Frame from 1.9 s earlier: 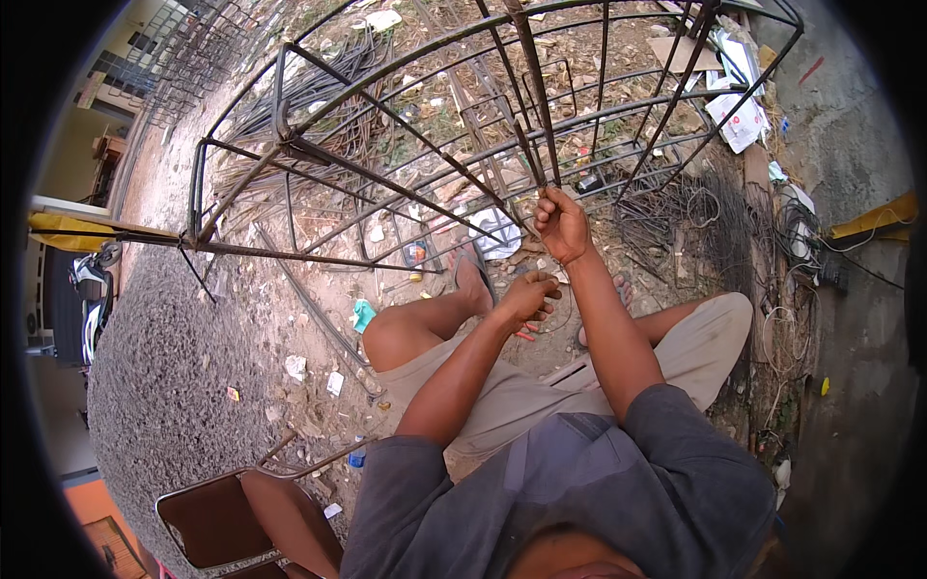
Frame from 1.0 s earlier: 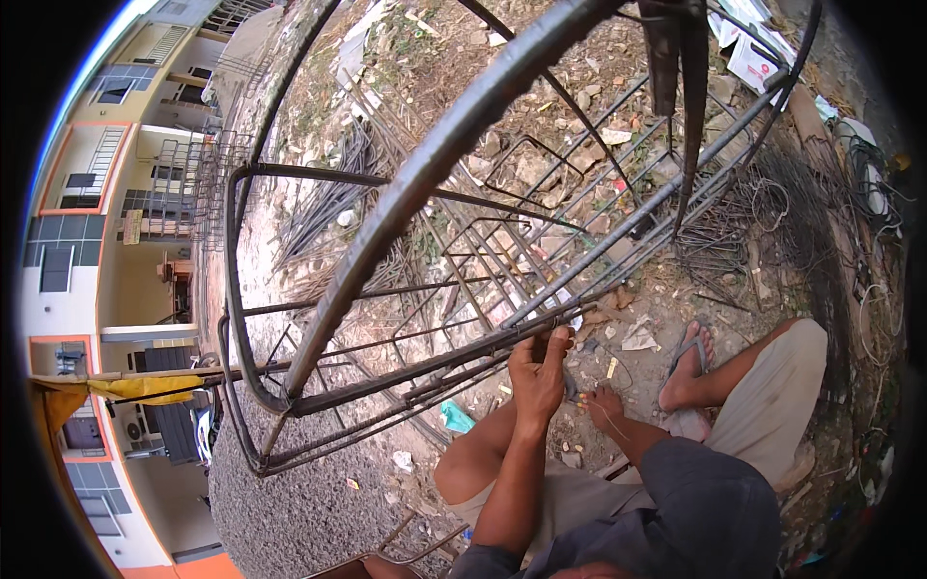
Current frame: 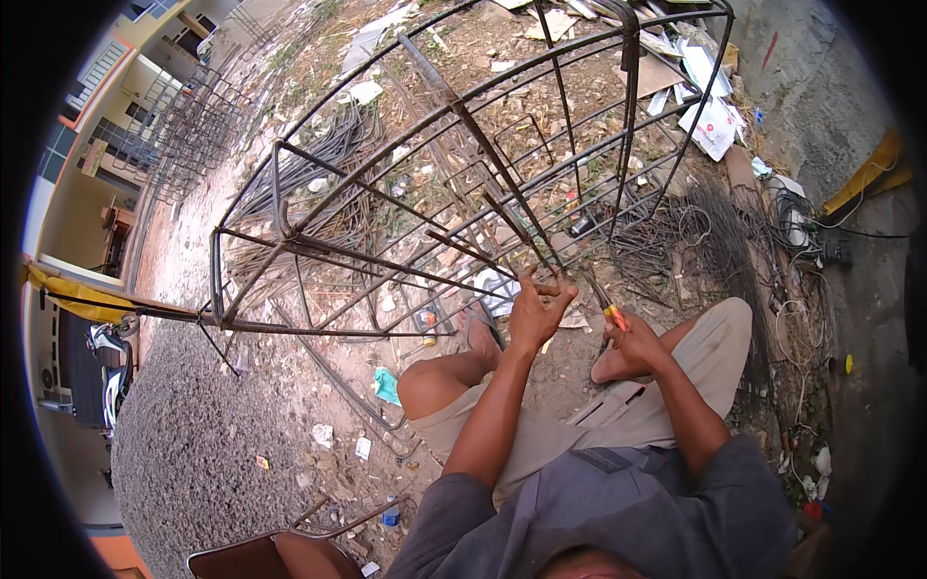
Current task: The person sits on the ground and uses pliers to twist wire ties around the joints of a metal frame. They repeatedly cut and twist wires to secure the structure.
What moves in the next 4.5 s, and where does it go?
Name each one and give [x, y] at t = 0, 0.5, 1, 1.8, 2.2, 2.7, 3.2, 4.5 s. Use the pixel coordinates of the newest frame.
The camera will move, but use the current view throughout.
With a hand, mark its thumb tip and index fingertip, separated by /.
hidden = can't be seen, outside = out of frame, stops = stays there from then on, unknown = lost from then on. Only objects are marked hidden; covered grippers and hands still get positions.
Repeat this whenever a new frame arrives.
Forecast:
orange-handled pliers: [610, 308] [581, 335] [564, 310] [559, 304] [558, 299] [560, 292] [557, 310] [558, 293]
thin tie wire: [553, 289] [548, 321] [558, 304] [535, 262] [535, 247] [533, 245] [532, 253] [532, 256]
left hand: [574, 291]/[537, 270] [562, 328]/[535, 329] [573, 320]/[560, 315] [540, 262]/[537, 254] [537, 253]/[536, 250] [534, 248]/[534, 246] [530, 256]/[528, 262] [533, 259]/[532, 253]
right hand: [607, 325]/[608, 325] [592, 348]/[587, 341] [566, 312]/[574, 279] [563, 307]/[570, 294] [566, 303]/[573, 288] [570, 296]/[578, 283] [564, 321]/[556, 320] [549, 310]/[564, 318]

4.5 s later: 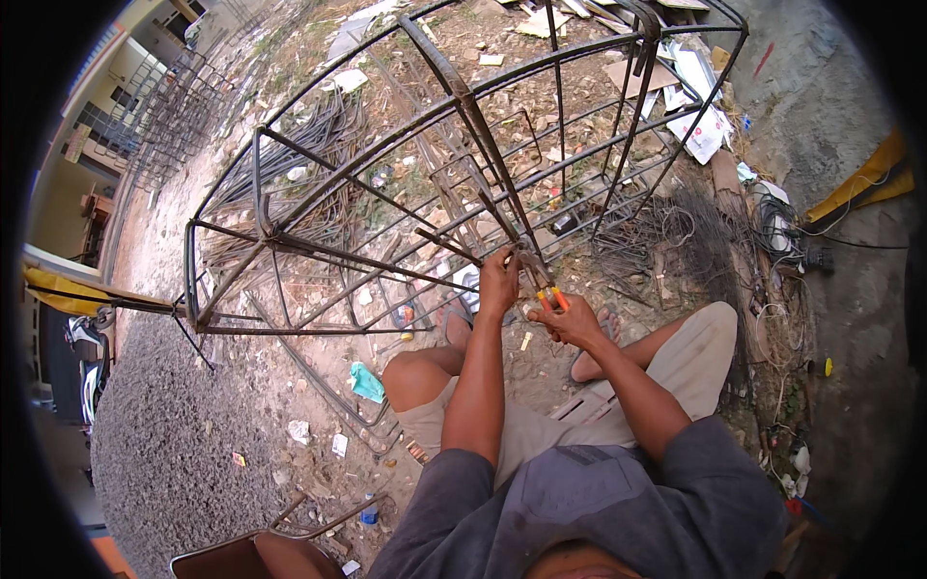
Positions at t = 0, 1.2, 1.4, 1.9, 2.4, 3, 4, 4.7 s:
orange-handled pliers: [547, 294] [546, 305] [555, 319] [565, 314] [556, 299] [558, 296] [558, 308] [567, 326]
thin tie wire: [514, 253] [530, 261] hidden hidden hidden hidden hidden [552, 273]
left hand: [515, 256]/[515, 251] [526, 250]/[544, 254] [536, 250]/[538, 273] [538, 253]/[545, 275] [547, 253]/[548, 261] [537, 239]/[546, 266] [547, 255]/[535, 258] [546, 263]/[563, 268]
right hand: [531, 309]/[546, 317] [564, 299]/[540, 329] [570, 313]/[547, 327] [572, 350]/[569, 327] [545, 320]/[555, 327] [558, 321]/[575, 307] [545, 319]/[547, 315] [573, 329]/[555, 346]

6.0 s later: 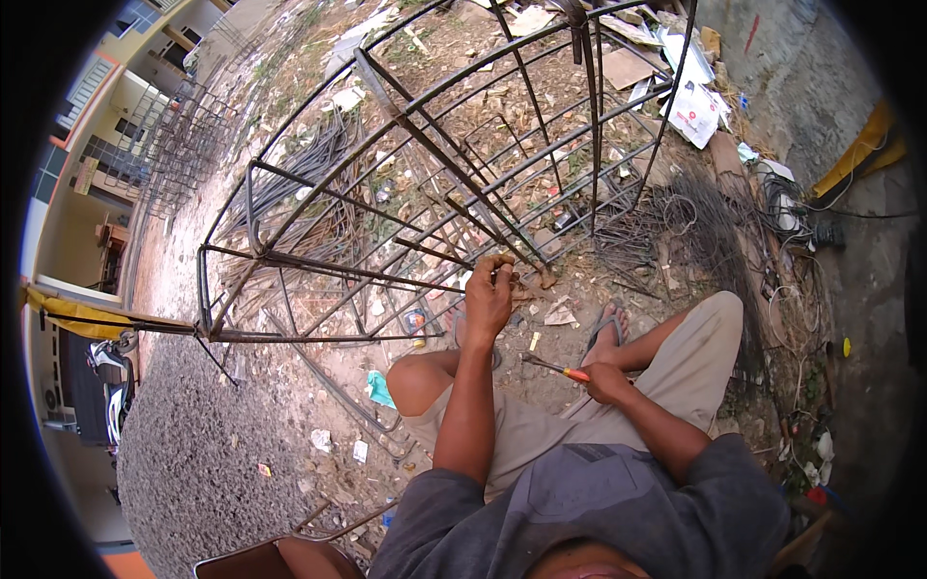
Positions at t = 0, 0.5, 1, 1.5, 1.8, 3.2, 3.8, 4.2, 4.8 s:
thin tie wire: [510, 275] [542, 289] [552, 304] [552, 300] [550, 292] [532, 267] [523, 263] stops
left hand: [507, 269]/[512, 263] [524, 278]/[523, 270] [539, 284]/[543, 290] [540, 277]/[547, 284] [532, 280]/[522, 271] [521, 263]/[511, 265] [522, 265]/[512, 262] [521, 265]/[510, 267] [524, 260]/[508, 276]
right hand: [584, 387]/[581, 378] [556, 305]/[553, 300] [564, 310]/[557, 314] [564, 309]/[558, 313] [581, 299]/[577, 302] [543, 267]/[543, 265] [528, 261]/[527, 262] [532, 265]/[527, 266] [526, 266]/[522, 267]

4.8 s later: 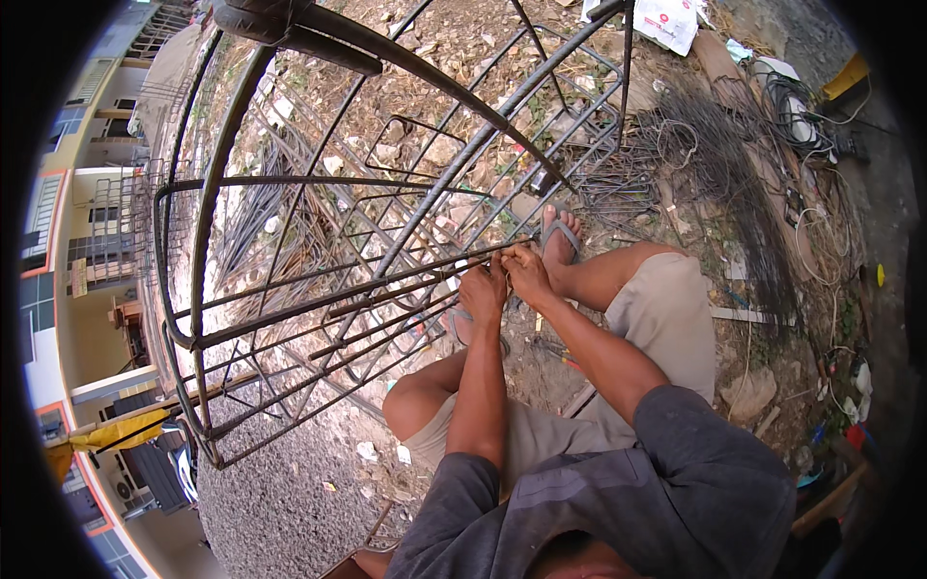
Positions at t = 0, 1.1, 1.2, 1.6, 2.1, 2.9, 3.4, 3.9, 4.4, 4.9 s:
left hand: [498, 254]/[487, 274] [498, 251]/[488, 260] [498, 251]/[489, 260] [498, 254]/[493, 261] [492, 256]/[488, 260] [492, 255]/[489, 265] [491, 253]/[488, 264] [494, 253]/[488, 264] [496, 254]/[493, 261] [497, 254]/[492, 254]
right hand: [504, 258]/[499, 258] [507, 269]/[505, 255] [507, 266]/[506, 255] [506, 255]/[507, 255] [503, 250]/[503, 254] [506, 262]/[505, 253] [503, 281]/[499, 254] stops

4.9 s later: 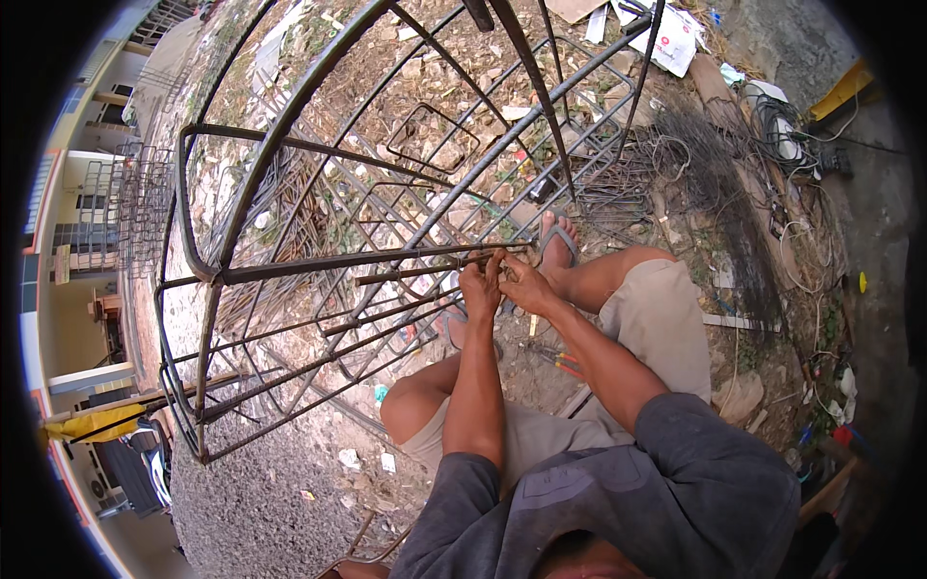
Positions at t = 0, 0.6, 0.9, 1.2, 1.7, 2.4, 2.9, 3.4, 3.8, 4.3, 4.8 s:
right hand: [501, 285]/[497, 254] [502, 282]/[495, 258] [504, 282]/[500, 255] [508, 275]/[509, 256] [506, 274]/[502, 258] [500, 276]/[504, 271] [499, 287]/[495, 268] [498, 301]/[501, 288] [512, 279]/[509, 275] [504, 258]/[509, 257] [502, 257]/[502, 256]

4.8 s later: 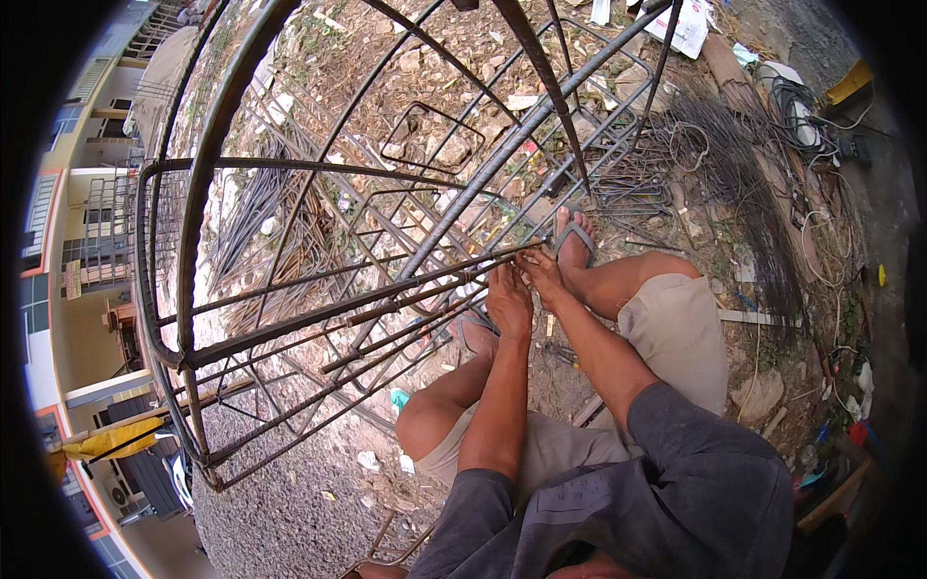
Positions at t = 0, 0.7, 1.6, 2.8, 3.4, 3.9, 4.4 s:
orange-handled pliers: [577, 362] [577, 362] [577, 362] [577, 362] [588, 360] [583, 361] [545, 341]
left hand: [513, 269]/[510, 264] [503, 271]/[502, 264] [505, 266]/[504, 264] [516, 258]/[516, 259] [509, 258]/[507, 259] [508, 258]/[506, 264] [503, 253]/[501, 260]
right hand: [515, 257]/[516, 255] [516, 256]/[515, 255] [516, 257]/[516, 255] [519, 257]/[519, 254] [565, 354]/[575, 338] [571, 363]/[570, 346] [535, 344]/[539, 329]

